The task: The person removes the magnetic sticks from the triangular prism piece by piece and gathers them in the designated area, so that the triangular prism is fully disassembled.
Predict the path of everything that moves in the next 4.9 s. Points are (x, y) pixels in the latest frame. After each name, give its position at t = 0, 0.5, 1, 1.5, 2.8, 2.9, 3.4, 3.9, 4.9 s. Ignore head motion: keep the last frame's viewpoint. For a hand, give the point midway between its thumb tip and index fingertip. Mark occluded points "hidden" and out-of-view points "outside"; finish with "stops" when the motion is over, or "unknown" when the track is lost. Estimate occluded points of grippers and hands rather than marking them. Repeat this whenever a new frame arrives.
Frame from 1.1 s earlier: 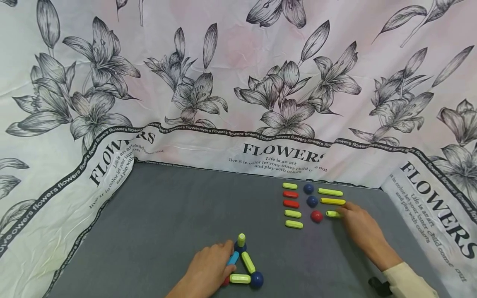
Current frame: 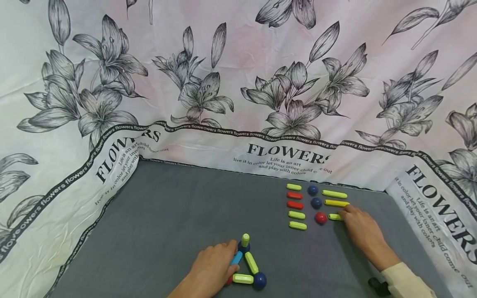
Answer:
short lime-green magnetic stick: (245, 240) (245, 240) (245, 240) hidden hidden hidden hidden (268, 240) (300, 238)
right hand: (345, 217) (326, 215) (266, 236) (250, 244) (254, 245) (253, 245) (254, 245) (269, 240) (298, 240)

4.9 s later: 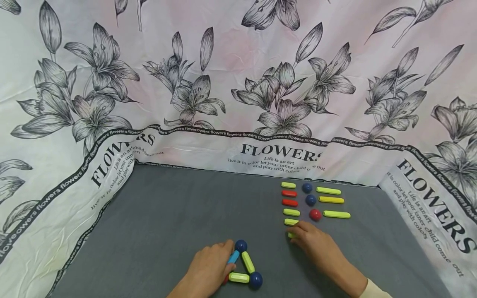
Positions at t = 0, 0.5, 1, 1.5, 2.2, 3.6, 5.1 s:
dark blue magnetic ball: (241, 246) (241, 246) (241, 246) (241, 246) (240, 248) hidden (299, 223)
right hand: (293, 237) (290, 235) (290, 235) (278, 237) (244, 248) (244, 253) (296, 225)

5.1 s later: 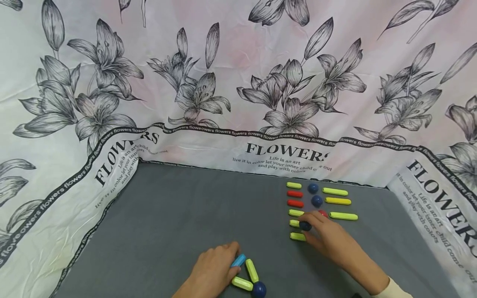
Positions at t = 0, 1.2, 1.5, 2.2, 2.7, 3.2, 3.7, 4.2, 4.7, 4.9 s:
dark blue magnetic ball: (305, 225) (326, 231) stops
short lime-green magnetic stick: (252, 270) (252, 270) (252, 270) (268, 266) (274, 268) (279, 269) (285, 270) (298, 252) stops
dark blue magnetic ball: (259, 289) (259, 289) (259, 289) (264, 287) (265, 278) (268, 278) (268, 278) (267, 274) stops
short lime-green magnetic stick: (242, 283) (242, 283) (242, 283) (246, 282) (249, 278) (251, 278) (251, 277) (252, 275) stops
short light-blue magnetic stick: (238, 262) (237, 263) (238, 260) (241, 254) (234, 259) (230, 258) (228, 258) hidden hidden hidden
left hand: (244, 264) (247, 266) (247, 268) (248, 268) (248, 276) (242, 277) stops
right hand: (302, 227) (323, 231) (291, 251) (271, 272) (272, 276) (277, 278) (283, 270) (299, 253) stops

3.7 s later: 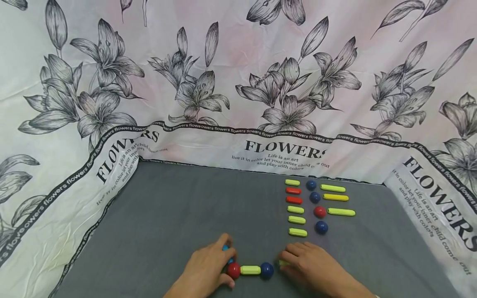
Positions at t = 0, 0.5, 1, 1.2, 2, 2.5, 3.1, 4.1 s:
short lime-green magnetic stick: (284, 263) (296, 246) (298, 244) stops
dark blue magnetic ball: (267, 270) (266, 267) (266, 265) (267, 265) (268, 265) hidden hidden (325, 240)
right hand: (282, 264) (298, 248) (301, 247) (299, 247) (265, 266) (262, 266) (275, 256) (321, 239)

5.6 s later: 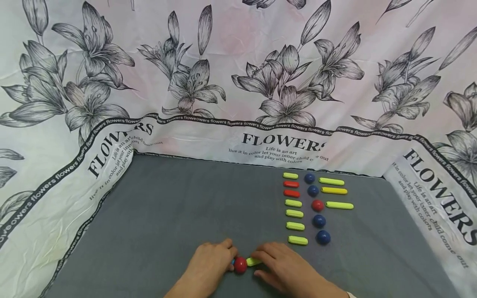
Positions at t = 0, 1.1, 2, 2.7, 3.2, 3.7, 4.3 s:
short lime-green magnetic stick: (254, 262) (255, 263) (289, 251) (300, 256) stops
right hand: (255, 264) (252, 264) (285, 253) (297, 258) (291, 257) (255, 260) (242, 266)

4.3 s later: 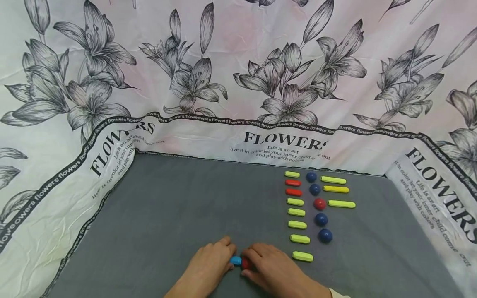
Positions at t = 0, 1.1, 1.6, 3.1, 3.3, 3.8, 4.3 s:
red magnetic ball: (247, 262) (323, 246) (330, 252) (330, 256) stops
short light-blue magnetic stick: (235, 261) (240, 263) (241, 263) (240, 262) (239, 262) (238, 263) (278, 267)
left hand: (236, 265) (243, 267) (243, 267) (238, 254) (238, 255) unknown
right hand: (245, 264) (319, 245) (326, 254) (259, 264) (246, 266) (241, 265) (280, 269)

